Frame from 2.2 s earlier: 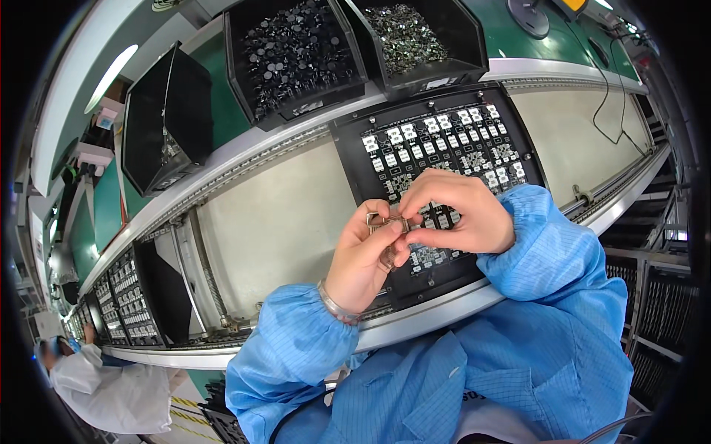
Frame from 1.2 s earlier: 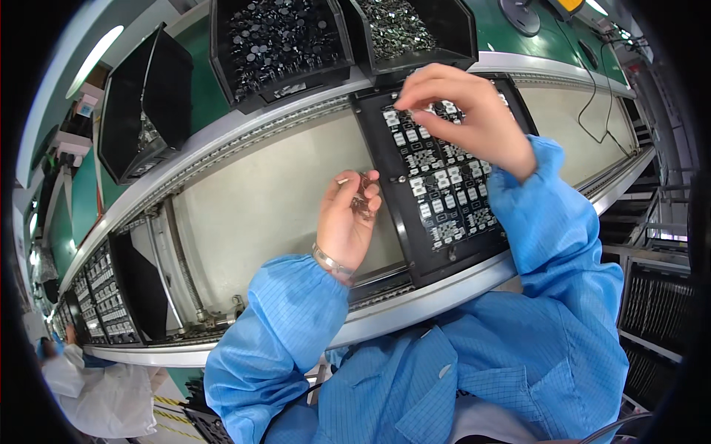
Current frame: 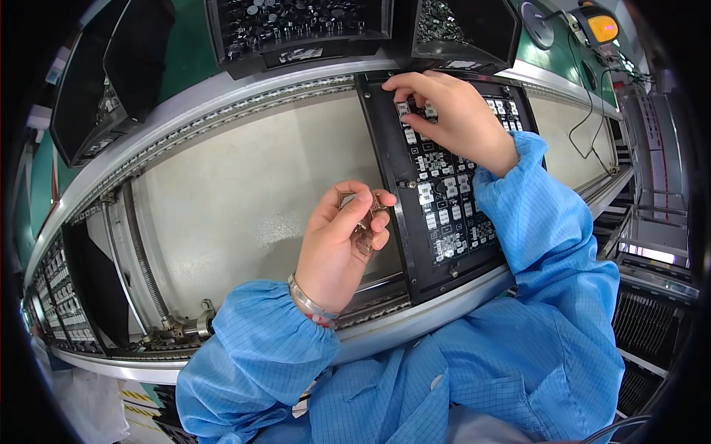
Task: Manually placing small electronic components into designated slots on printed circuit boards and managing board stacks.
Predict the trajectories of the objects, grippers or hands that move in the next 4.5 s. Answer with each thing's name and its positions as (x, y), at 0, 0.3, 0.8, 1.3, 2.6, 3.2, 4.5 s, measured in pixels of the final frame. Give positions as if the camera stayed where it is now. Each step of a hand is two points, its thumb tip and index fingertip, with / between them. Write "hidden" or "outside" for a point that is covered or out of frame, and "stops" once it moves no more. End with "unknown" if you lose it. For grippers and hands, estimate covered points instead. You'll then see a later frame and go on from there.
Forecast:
bunch of small metal clips: (364, 225) (366, 224) (367, 228) (373, 241) (389, 239) (352, 214) (366, 222)
small metal clip: (403, 109) (401, 111) (334, 113) stops
small metal clip: hidden hidden (384, 199) (392, 211) (421, 193) (420, 190) (408, 192)
left hand: (361, 190)/(368, 187) (362, 190)/(367, 185) (366, 196)/(379, 178) (374, 203)/(383, 190) (395, 211)/(419, 188) (337, 163)/(370, 169) (364, 168)/(394, 175)
right hand: (409, 116)/(389, 86) (413, 122)/(403, 101) (415, 139)/(398, 113) (423, 215)/(403, 207) (441, 198)/(421, 188) (432, 200)/(413, 177) (422, 203)/(416, 177)

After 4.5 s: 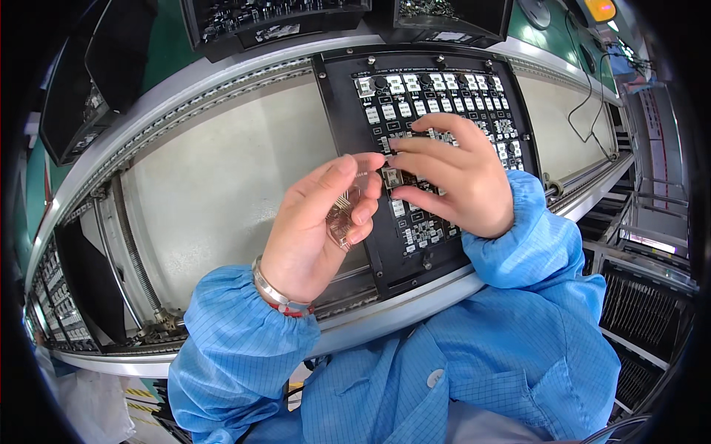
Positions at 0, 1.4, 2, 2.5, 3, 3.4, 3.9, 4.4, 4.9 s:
bunch of small metal clips: (343, 213) (340, 196) (332, 191) (330, 187) (336, 188) (348, 203) (261, 178) (306, 161) (304, 167)
small metal clip: (392, 178) (374, 162) stops
small metal clip: hidden (394, 82) (377, 83) (367, 84) stops
small metal clip: hidden hidden hidden hidden (343, 150) (370, 147) (439, 133) (441, 136) (413, 155)
left hand: (339, 155)/(376, 160) (328, 157)/(358, 156) (321, 157)/(356, 152) (317, 154)/(353, 148) (324, 138)/(371, 150) (354, 141)/(387, 154) (248, 150)/(261, 144) (288, 130)/(311, 124) (288, 132)/(317, 134)
right hand: (409, 189)/(402, 161) (409, 86)/(386, 69) (388, 87)/(357, 59) (377, 89)/(348, 61) (371, 96)/(352, 66) (385, 157)/(365, 135) (457, 137)/(451, 140) (447, 146)/(433, 132) (427, 157)/(407, 144)

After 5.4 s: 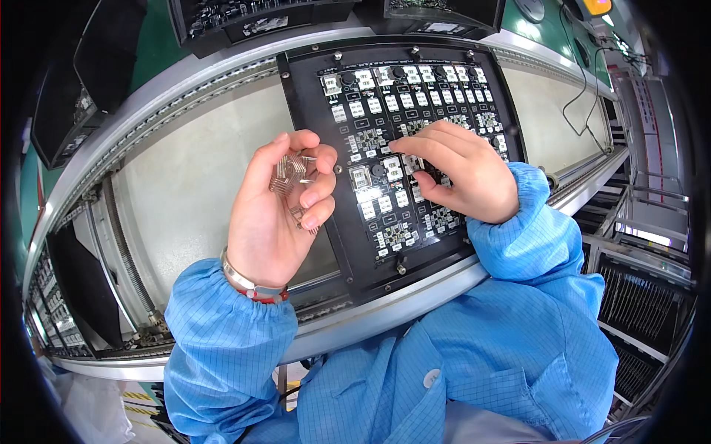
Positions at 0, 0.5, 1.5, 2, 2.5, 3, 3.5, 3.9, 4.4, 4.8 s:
bunch of small metal clips: (293, 179) (295, 178) (357, 215) (364, 228) (368, 230) (368, 203) (366, 199) (370, 197) (364, 189) (358, 182)
small metal clip: hidden hidden (380, 184) (397, 179) (427, 166) (415, 73) (410, 75) (403, 75) (395, 74) (369, 74)
left hand: (279, 137)/(310, 139) (281, 135)/(311, 140) (347, 176)/(386, 163) (379, 186)/(407, 187) (392, 184)/(415, 176) (356, 172)/(392, 150) (360, 173)/(388, 151) (363, 170)/(391, 147) (349, 167)/(386, 133) (343, 159)/(385, 122)
right hand: (424, 172)/(398, 147) (417, 179)/(388, 148) (393, 203)/(379, 168) (412, 170)/(388, 161) (438, 157)/(421, 150) (422, 81)/(406, 52) (418, 82)/(397, 46) (412, 84)/(394, 52) (408, 84)/(395, 61) (401, 211)/(382, 175)

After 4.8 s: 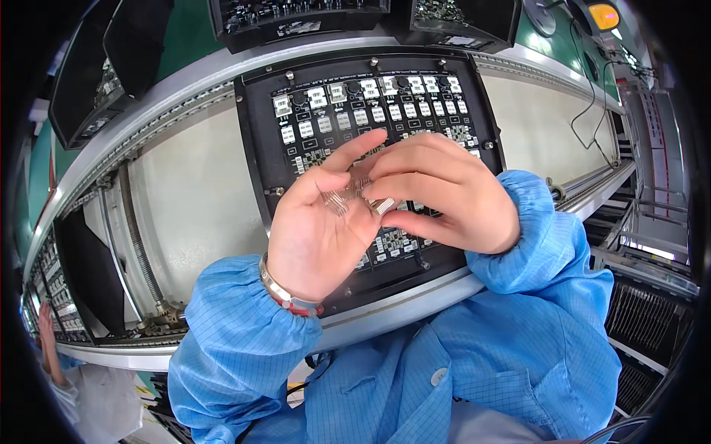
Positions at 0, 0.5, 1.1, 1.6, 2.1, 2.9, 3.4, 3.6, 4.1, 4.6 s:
bunch of small metal clips: (350, 196) (368, 212) (222, 153) (201, 148) (240, 143) (240, 143) (300, 171) (330, 185) (328, 191) (317, 195)
small metal clip: (381, 205) (403, 175) (431, 146) (461, 154) (443, 163) (427, 167) (421, 165) (360, 178) stops
small metal clip: hidden hidden hidden hidden hidden hidden (357, 140) (390, 168) (390, 175) (443, 86)
left hand: (336, 173)/(381, 136) (379, 172)/(401, 160) (216, 114)/(222, 107) (189, 126)/(200, 118) (232, 116)/(245, 99) (227, 117)/(243, 94) (334, 148)/(346, 114) (374, 175)/(374, 138) (380, 178)/(382, 160) (335, 165)/(361, 134)
right hand: (393, 227)/(374, 191) (418, 169)/(404, 154) (435, 138)/(417, 126) (465, 162)/(447, 144) (452, 171)/(430, 142) (437, 178)/(415, 143) (433, 176)/(415, 141) (420, 197)/(404, 132) (408, 195)/(393, 179) (446, 99)/(421, 85)

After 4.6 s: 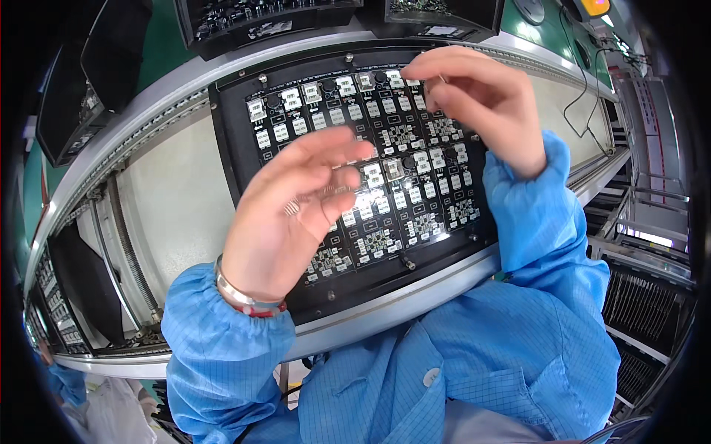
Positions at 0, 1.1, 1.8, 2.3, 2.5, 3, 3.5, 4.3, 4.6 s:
bunch of small metal clips: (306, 202) (230, 172) (232, 172) (233, 171) (247, 173) (316, 202) (320, 213) (192, 200) (190, 210)
small metal clip: (437, 81) (399, 77) (387, 78) (378, 80) (378, 80) (318, 90) stops
small metal clip: hidden hidden hidden hidden hidden (341, 180) (362, 171) (401, 158) (377, 177)
left hand: (323, 169)/(351, 134) (208, 154)/(234, 109) (212, 152)/(239, 110) (214, 153)/(238, 111) (225, 157)/(253, 109) (314, 178)/(341, 115) (328, 175)/(353, 138) (185, 159)/(206, 140) (184, 167)/(201, 150)
right hand: (440, 95)/(413, 80) (408, 79)/(385, 49) (395, 81)/(364, 53) (385, 86)/(357, 57) (388, 89)/(363, 61) (373, 195)/(347, 151) (382, 176)/(357, 154) (411, 169)/(393, 159) (396, 179)/(374, 165)

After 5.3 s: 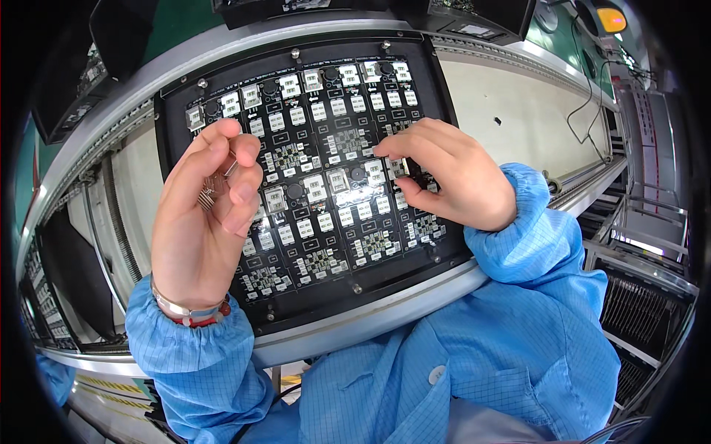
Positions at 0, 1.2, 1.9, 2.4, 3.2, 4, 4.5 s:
small metal clip: (396, 168) (378, 177) (393, 167) (393, 167) (393, 167) hidden hidden
black tray with circuit boards: (312, 173) (312, 173) (306, 170) (300, 168) (402, 197) (659, 197) (659, 197)
empty black slotted tray: hidden hidden hidden (235, 411) outside (622, 153) (563, 153)
right hand: (406, 175)/(384, 150) (391, 185)/(371, 163) (435, 170)/(438, 124) (434, 146)/(436, 88) (533, 185)/(532, 108) (641, 153)/(633, 148) (584, 121)/(574, 123)

